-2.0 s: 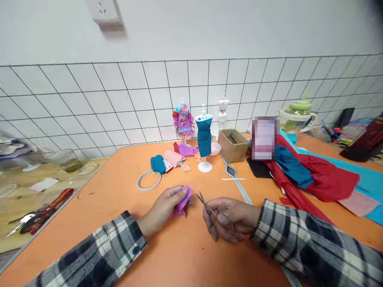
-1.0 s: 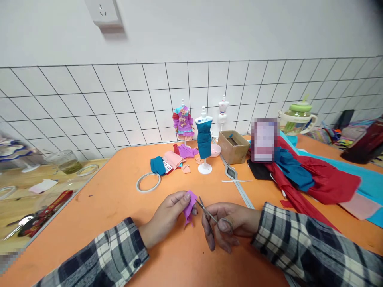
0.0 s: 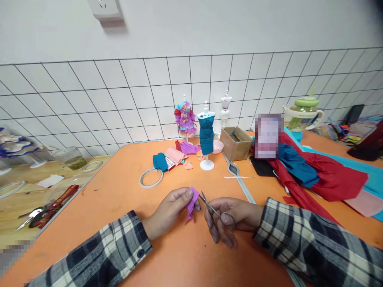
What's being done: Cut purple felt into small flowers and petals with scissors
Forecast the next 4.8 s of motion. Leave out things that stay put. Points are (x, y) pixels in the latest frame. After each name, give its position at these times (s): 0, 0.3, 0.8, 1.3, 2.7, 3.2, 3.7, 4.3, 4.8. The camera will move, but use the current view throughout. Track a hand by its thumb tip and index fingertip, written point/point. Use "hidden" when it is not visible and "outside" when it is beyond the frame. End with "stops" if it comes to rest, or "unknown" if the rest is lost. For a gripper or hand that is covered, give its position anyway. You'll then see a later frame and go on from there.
purple felt piece: (192, 203) (198, 209) (201, 210) (199, 214) (199, 219) (198, 223) (178, 197) (159, 198) (150, 181)
small metal scissors: (214, 210) (215, 211) (214, 218) (215, 216) (214, 217) (213, 218) (215, 192) (214, 187) (214, 187)
left hand: (192, 192)/(198, 206) (200, 201)/(201, 216) (201, 207)/(200, 209) (203, 209)/(197, 216) (205, 210)/(200, 221) (208, 212)/(202, 226) (191, 183)/(193, 181) (190, 185)/(185, 171) (173, 185)/(172, 170)
right hand: (223, 222)/(210, 226) (223, 222)/(211, 225) (221, 232)/(209, 231) (223, 228)/(208, 231) (222, 231)/(213, 235) (221, 227)/(210, 233) (216, 207)/(217, 200) (207, 184)/(208, 182) (170, 181)/(172, 182)

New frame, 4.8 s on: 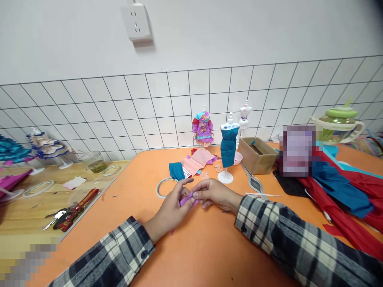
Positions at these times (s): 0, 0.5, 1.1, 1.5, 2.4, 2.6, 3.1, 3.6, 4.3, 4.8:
purple felt piece: (187, 200) (199, 199) (218, 197) stops
white tape roll: (167, 187) (174, 181) (188, 194) stops
white tape strip: (261, 195) (261, 195) (261, 195) (256, 193) (258, 194) (259, 193) (240, 201) (235, 207) (227, 214) (235, 197)
left hand: (193, 197)/(191, 180) (176, 186)/(172, 192) (193, 205)/(190, 207) (194, 208)/(192, 198) (202, 220)/(205, 221) (203, 221)/(205, 220) (209, 195)/(213, 193) (222, 211)/(225, 215) (220, 215)/(223, 220) (234, 229)/(232, 195)
right hand: (191, 193)/(191, 193) (206, 189)/(205, 190) (209, 182)/(207, 184) (268, 190)/(264, 191) (268, 188)/(265, 187) (276, 196)/(277, 197) (265, 194)/(251, 194) (249, 216)/(240, 196) (237, 231)/(231, 233) (248, 200)/(252, 172)

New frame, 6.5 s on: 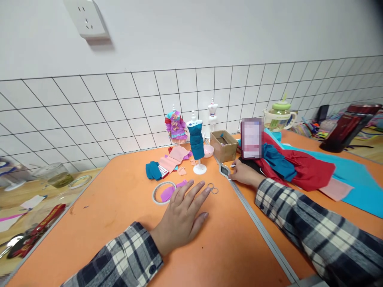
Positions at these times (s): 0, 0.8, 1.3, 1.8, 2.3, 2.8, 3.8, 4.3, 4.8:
white tape strip: hidden hidden hidden (197, 197) (204, 197) (207, 183) (200, 191) (199, 192) (200, 189)
short white tape strip: (233, 165) (234, 174) stops
left hand: (202, 212)/(208, 190) (199, 202)/(202, 207) (195, 193)/(202, 207) (197, 197)/(199, 208) (196, 206)/(201, 212) (195, 196)/(200, 201) (200, 201)/(206, 199) (199, 198)/(205, 199) (199, 198)/(205, 197)
right hand: (229, 176)/(231, 166) (227, 171)/(226, 160) (216, 196)/(200, 197) (215, 198)/(198, 196) (210, 189)/(206, 193) (215, 185)/(216, 185) (211, 199)/(199, 198) stops

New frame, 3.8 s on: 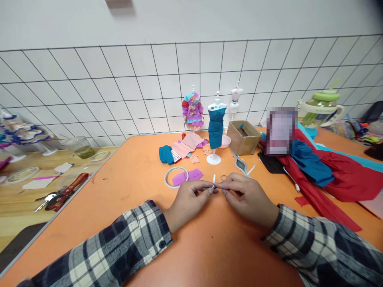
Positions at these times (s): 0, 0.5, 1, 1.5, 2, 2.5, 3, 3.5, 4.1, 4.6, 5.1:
white tape strip: (214, 180) (213, 181) (214, 178) (213, 177) (215, 174) (212, 181) (215, 176) (219, 182) (215, 183) (213, 187) (214, 188)
left hand: (213, 190)/(219, 190) (212, 188)/(218, 189) (212, 187)/(218, 187) (215, 183)/(218, 186) (211, 182)/(218, 182) (215, 181)/(216, 187) (217, 187)/(221, 182) (214, 194)/(221, 194) (214, 192)/(219, 195) (215, 192)/(217, 196) (212, 196)/(218, 197)
right hand: (225, 190)/(213, 187) (226, 192)/(213, 185) (227, 190)/(213, 184) (225, 190)/(213, 186) (222, 191)/(211, 180) (224, 186)/(217, 185) (224, 185)/(220, 183) (219, 187)/(218, 190) (220, 187)/(215, 187) (220, 193)/(213, 193) (220, 193)/(213, 193)

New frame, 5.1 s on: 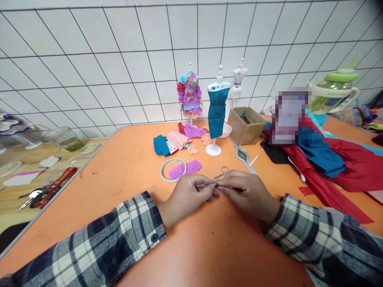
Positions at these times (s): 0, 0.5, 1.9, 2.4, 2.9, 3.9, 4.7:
white tape strip: (214, 182) hidden (224, 182) (221, 174) (219, 174) (221, 172) (241, 151)
left hand: (212, 190)/(218, 191) (214, 186)/(216, 189) (217, 198)/(224, 198) (215, 184)/(215, 188) (214, 183)/(212, 189) (213, 182)/(213, 185) (204, 171)/(204, 172)
right hand: (221, 188)/(213, 187) (221, 184)/(216, 183) (225, 173)/(225, 172) (227, 171)/(226, 171) (228, 171)/(226, 171) (230, 169)/(229, 170) (245, 154)/(244, 153)

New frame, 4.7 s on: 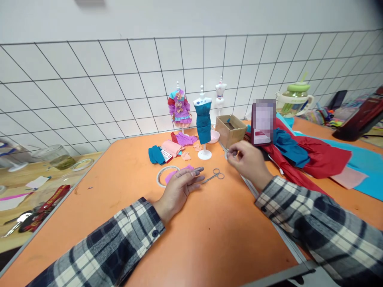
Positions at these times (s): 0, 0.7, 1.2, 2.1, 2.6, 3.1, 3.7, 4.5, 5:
white tape strip: (227, 153) (238, 124) (230, 128) hidden hidden hidden hidden hidden hidden
left hand: (196, 173)/(197, 174) (198, 174)/(200, 174) (203, 176)/(206, 176) (194, 174)/(198, 171) (197, 179)/(197, 181) (199, 183)/(206, 181) (202, 180)/(206, 182) (208, 188)/(207, 189) (206, 190)/(206, 192)
right hand: (230, 155)/(229, 155) (243, 120)/(239, 119) (237, 126)/(235, 128) (209, 172)/(203, 161) (210, 171)/(206, 173) (216, 170)/(215, 173) (214, 173)/(211, 174) (210, 185)/(207, 185) (236, 165)/(236, 166)

